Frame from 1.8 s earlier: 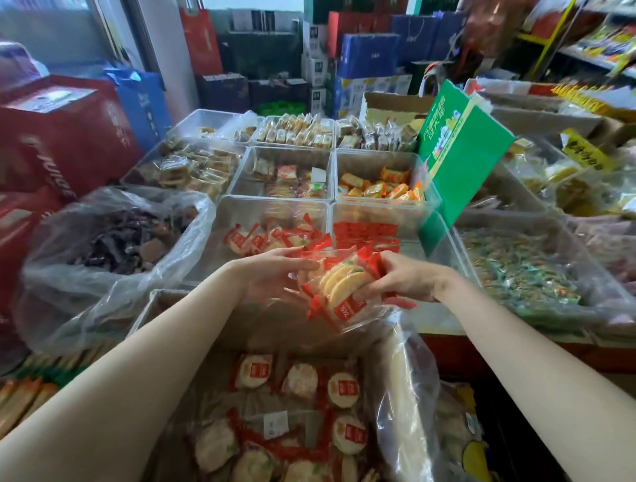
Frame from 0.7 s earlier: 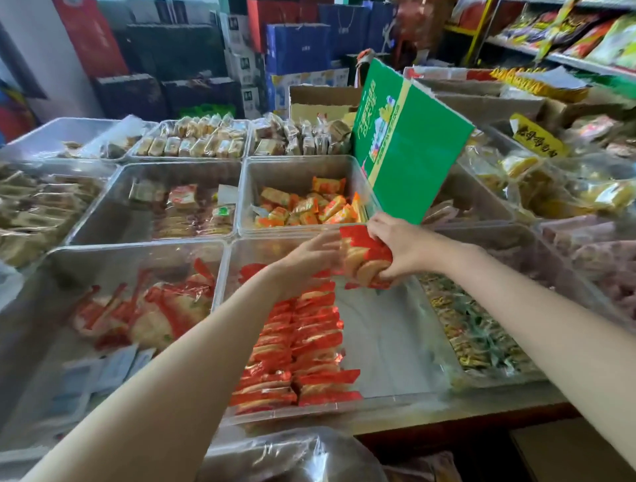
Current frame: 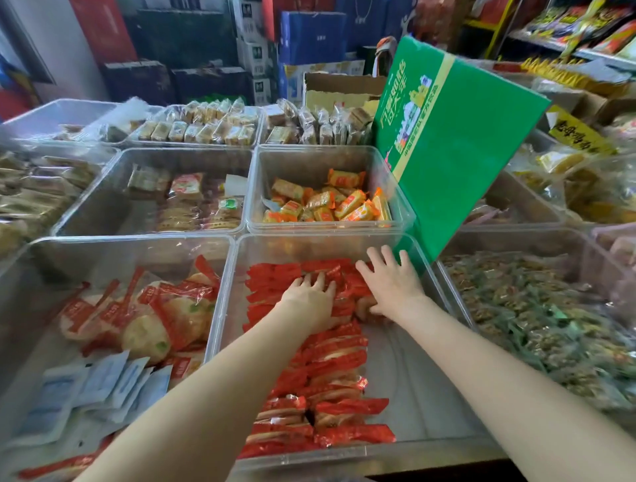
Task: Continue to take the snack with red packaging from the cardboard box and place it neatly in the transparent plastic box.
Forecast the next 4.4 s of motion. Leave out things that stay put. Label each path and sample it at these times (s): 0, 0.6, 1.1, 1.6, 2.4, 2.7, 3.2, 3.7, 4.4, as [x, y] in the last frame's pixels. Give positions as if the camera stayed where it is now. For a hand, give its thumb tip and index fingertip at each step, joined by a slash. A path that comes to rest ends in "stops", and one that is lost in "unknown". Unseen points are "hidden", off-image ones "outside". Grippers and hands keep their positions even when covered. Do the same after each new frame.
bunch of red-wrapped rice crackers: [366, 298] [375, 300] [377, 285] stops
bunch of red-wrapped rice crackers: outside outside outside outside outside outside outside outside [397, 286]
left hand: [346, 314]/[333, 273] [346, 315]/[338, 271] outside outside outside outside outside/[111, 466] [190, 438]/outside [354, 326]/[360, 297]
right hand: [372, 301]/[362, 252] [401, 301]/[358, 262] outside outside outside outside [290, 382]/[281, 358] [281, 408]/[263, 380] [403, 270]/[405, 258]

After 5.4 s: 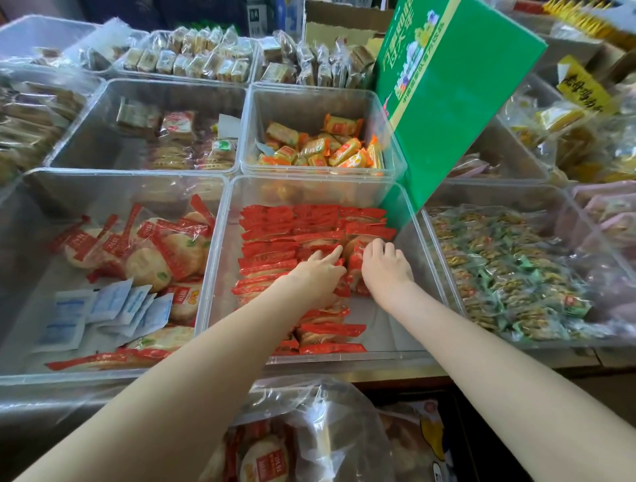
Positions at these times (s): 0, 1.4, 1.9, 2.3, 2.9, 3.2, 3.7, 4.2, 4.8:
bunch of red-wrapped rice crackers: hidden outside outside [72, 424] outside [80, 478] [146, 409] [404, 258] [373, 293]
left hand: [335, 292]/[345, 265] outside [60, 416]/[90, 404] [86, 332]/[97, 341] [84, 439]/[138, 375] [96, 387]/[120, 408] [117, 361]/[70, 405] [316, 258]/[321, 259] [349, 300]/[348, 270]
right hand: [373, 256]/[374, 235] outside [85, 471]/[100, 434] [156, 426]/[99, 414] outside/[85, 438] [116, 466]/[163, 406] [251, 339]/[203, 337] [390, 260]/[415, 216] [365, 296]/[373, 261]

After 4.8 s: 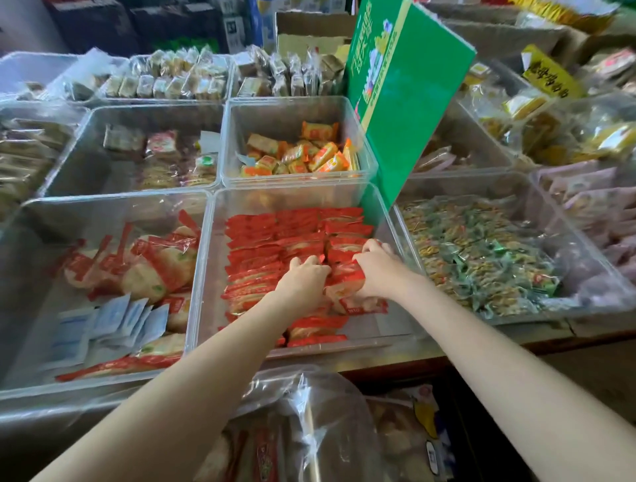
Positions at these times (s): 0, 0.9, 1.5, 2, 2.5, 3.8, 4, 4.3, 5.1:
red-wrapped rice cracker packets: outside outside outside outside outside outside [181, 375] [211, 305] [372, 247]
red-wrapped rice cracker packet: outside outside outside outside outside outside outside [153, 339] [354, 258]
left hand: [331, 297]/[329, 268] [309, 282]/[317, 255] unknown
right hand: [345, 292]/[353, 258] [359, 282]/[342, 244] unknown

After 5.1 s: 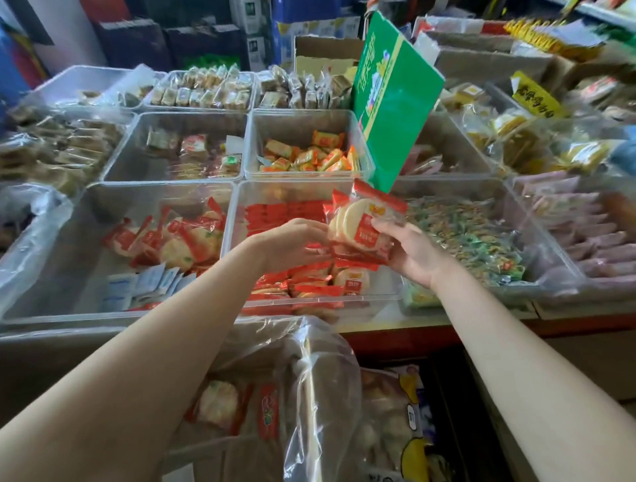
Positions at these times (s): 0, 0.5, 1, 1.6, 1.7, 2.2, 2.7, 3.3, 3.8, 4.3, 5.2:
red-wrapped rice cracker packets: [363, 225] [360, 264] [348, 276] [355, 278] [350, 279] [350, 279] [350, 279] hidden hidden hidden hidden
red-wrapped rice cracker packet: [160, 402] [160, 402] [160, 402] [160, 402] [160, 402] [164, 404] [131, 441] [241, 302] [334, 269] [331, 277] [312, 291]
red-wrapped rice cracker packet: [219, 403] [219, 403] [219, 403] [219, 403] [219, 403] [216, 401] [183, 438] [259, 314] [346, 272] [343, 280] [323, 291]
left hand: [334, 245]/[342, 247] [370, 284]/[355, 255] [308, 285]/[321, 281] [313, 261]/[320, 263] [274, 274]/[279, 278] [161, 401]/[177, 388] [131, 450]/[147, 416] [242, 267]/[247, 276] [301, 292]/[313, 284] [305, 282]/[306, 271] [300, 281]/[300, 273]
right hand: [366, 225]/[361, 217] [368, 290]/[350, 252] [354, 278]/[338, 267] [349, 284]/[342, 261] [301, 251]/[302, 240] [222, 412]/[226, 393] [167, 441]/[191, 443] [246, 298]/[273, 288] [338, 267]/[333, 241] [349, 290]/[334, 274] [320, 295]/[315, 281]

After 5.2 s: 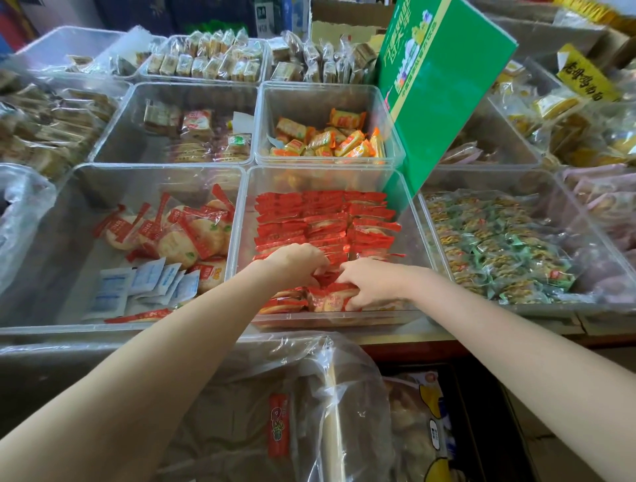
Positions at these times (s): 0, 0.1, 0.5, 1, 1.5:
red-wrapped rice cracker packet: [345, 297] [346, 296] [374, 285] [411, 270] [386, 295]
left hand: [318, 285]/[317, 274] [316, 285]/[315, 275] [322, 295]/[328, 297] [378, 301]/[382, 287] [364, 287]/[368, 281]
right hand: [343, 304]/[336, 286] [344, 304]/[338, 284] [347, 303]/[333, 297] [411, 272]/[399, 258] [389, 303]/[393, 292]

